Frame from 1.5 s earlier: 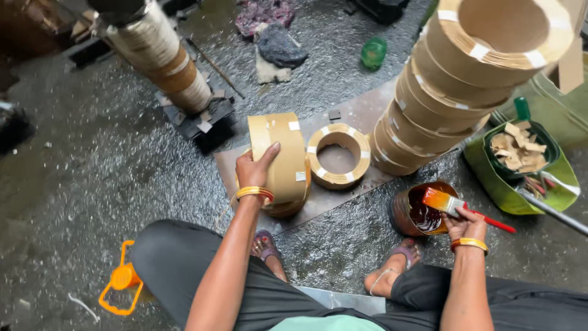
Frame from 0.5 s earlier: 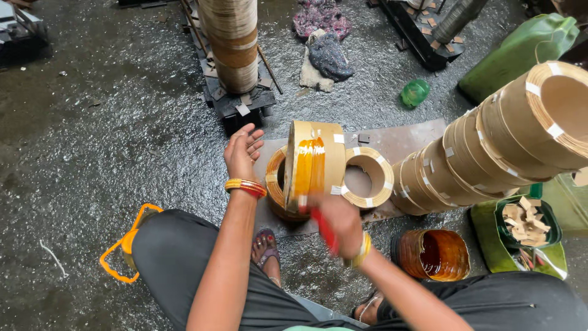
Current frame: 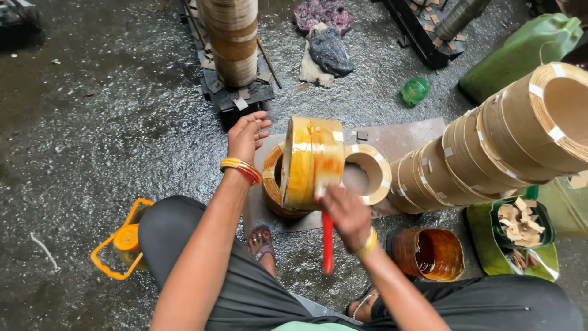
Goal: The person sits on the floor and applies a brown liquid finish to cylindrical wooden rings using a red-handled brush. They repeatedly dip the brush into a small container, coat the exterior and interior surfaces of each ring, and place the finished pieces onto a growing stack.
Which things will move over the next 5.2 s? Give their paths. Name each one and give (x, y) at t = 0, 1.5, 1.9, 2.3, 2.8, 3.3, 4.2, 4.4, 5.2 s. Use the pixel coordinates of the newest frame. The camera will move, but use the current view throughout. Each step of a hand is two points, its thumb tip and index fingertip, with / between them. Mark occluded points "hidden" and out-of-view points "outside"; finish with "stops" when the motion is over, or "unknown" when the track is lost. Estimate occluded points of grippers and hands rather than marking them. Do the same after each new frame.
red-handled paintbrush: (327, 221) (430, 241) (467, 269) (458, 244) (319, 213) (336, 153) (352, 100) (357, 119) (321, 208)
left hand: (257, 119)/(264, 113) (274, 135)/(313, 142) (297, 131)/(283, 113) (343, 137)/(346, 128) (316, 95)/(308, 93) (269, 107)/(265, 98) (270, 123)/(286, 148) (282, 109)/(313, 121) (265, 140)/(306, 144)
right hand: (328, 203)/(324, 192) (417, 236)/(431, 233) (463, 254)/(464, 250) (465, 245)/(470, 239) (320, 204)/(314, 196) (331, 161)/(333, 149) (345, 113)/(346, 104) (352, 127)/(347, 118) (317, 199)/(314, 191)

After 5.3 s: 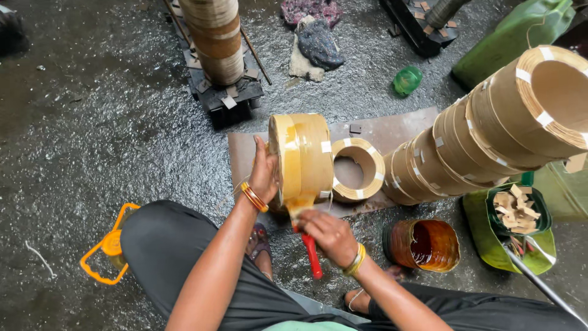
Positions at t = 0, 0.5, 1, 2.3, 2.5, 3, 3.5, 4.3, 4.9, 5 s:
red-handled paintbrush: (307, 234) (314, 85) (338, 201) (451, 249) (461, 267) (322, 205) (319, 131) (335, 146) (386, 238) (440, 239)
left hand: (256, 138)/(302, 150) (245, 136)/(277, 142) (252, 135)/(274, 138) (262, 131)/(300, 132) (254, 128)/(273, 141) (254, 121)/(261, 119) (255, 118)/(260, 115) (253, 127)/(254, 124) (293, 151)/(290, 141) (273, 147)/(277, 137)
right hand: (307, 230)/(302, 222) (312, 100)/(310, 92) (337, 194)/(329, 187) (443, 236)/(451, 244) (466, 256)/(465, 250) (322, 195)/(319, 188) (314, 143)/(312, 131) (338, 157)/(330, 145) (380, 234)/(378, 226) (428, 236)/(435, 237)

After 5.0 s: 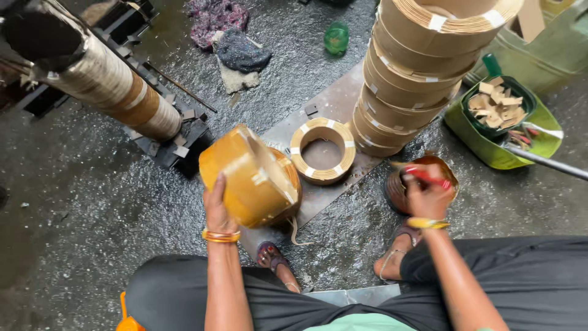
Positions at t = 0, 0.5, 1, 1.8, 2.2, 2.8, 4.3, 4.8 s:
red-handled paintbrush: (422, 175) (440, 180) (346, 163) (284, 170) (257, 148) (311, 151) (412, 185) (458, 181)
left hand: (221, 175)/(223, 163) (192, 183)/(208, 171) (195, 182)/(208, 170) (201, 182)/(212, 172) (201, 181)/(213, 171) (202, 180)/(213, 170) (289, 201)/(274, 188) (296, 198)/(281, 187)
right hand: (410, 176)/(417, 174) (425, 179)/(431, 177) (346, 168)/(340, 157) (277, 189)/(281, 181) (242, 156)/(245, 149) (298, 159)/(305, 154) (408, 186)/(411, 174) (454, 169)/(456, 162)

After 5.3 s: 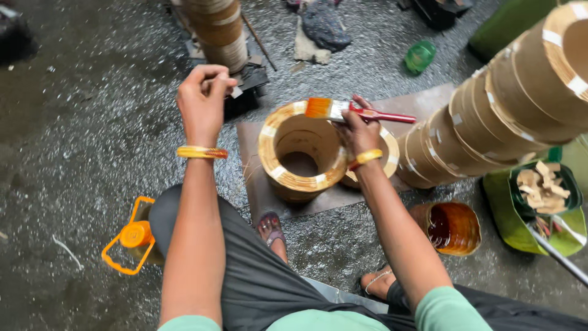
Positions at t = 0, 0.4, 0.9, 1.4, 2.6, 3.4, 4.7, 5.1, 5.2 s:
red-handled paintbrush: (358, 113) (312, 136) (317, 124) (366, 160) (407, 220) (347, 220) hidden hidden hidden
tan cylindrical ring with white tape: (374, 154) (374, 154) (374, 154) (374, 154) (381, 183) (317, 126) hidden hidden hidden
small brown varnish container: (447, 228) (447, 228) (447, 228) (447, 228) (449, 230) (383, 212) hidden hidden hidden
left hand: (224, 70)/(226, 69) (212, 83)/(219, 80) (224, 85)/(230, 84) (238, 87)/(243, 86) (389, 185)/(383, 178) (314, 131)/(309, 119) unknown
right hand: (345, 113)/(353, 100) (296, 149)/(300, 136) (313, 123)/(296, 115) (355, 164)/(350, 151) (402, 228)/(405, 223) (344, 223)/(352, 217) unknown

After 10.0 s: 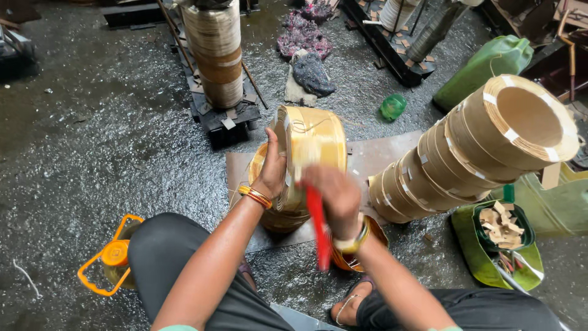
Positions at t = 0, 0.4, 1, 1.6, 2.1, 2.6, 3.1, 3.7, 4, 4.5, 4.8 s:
red-handled paintbrush: (314, 204) (327, 183) (346, 230) (383, 95) (366, 152) (342, 74) (392, 229) (390, 246) (400, 258) (334, 189) (341, 242)
left hand: (268, 130)/(312, 138) (269, 130)/(310, 136) (275, 115)/(289, 121) (299, 111)/(293, 108) (268, 106)/(270, 113) (278, 106)/(312, 116) (275, 131)/(313, 135) (297, 162)/(311, 159) (307, 161)/(316, 160) (288, 151)/(288, 153) (278, 143)/(282, 150)
right hand: (313, 183)/(309, 177) (315, 187)/(307, 177) (335, 204)/(333, 198) (353, 111)/(357, 100) (345, 171)/(342, 157) (332, 102)/(333, 94) (376, 230)/(381, 224) (374, 241)/(378, 240) (398, 250)/(395, 244) (328, 182)/(329, 175) (327, 233)/(319, 219)

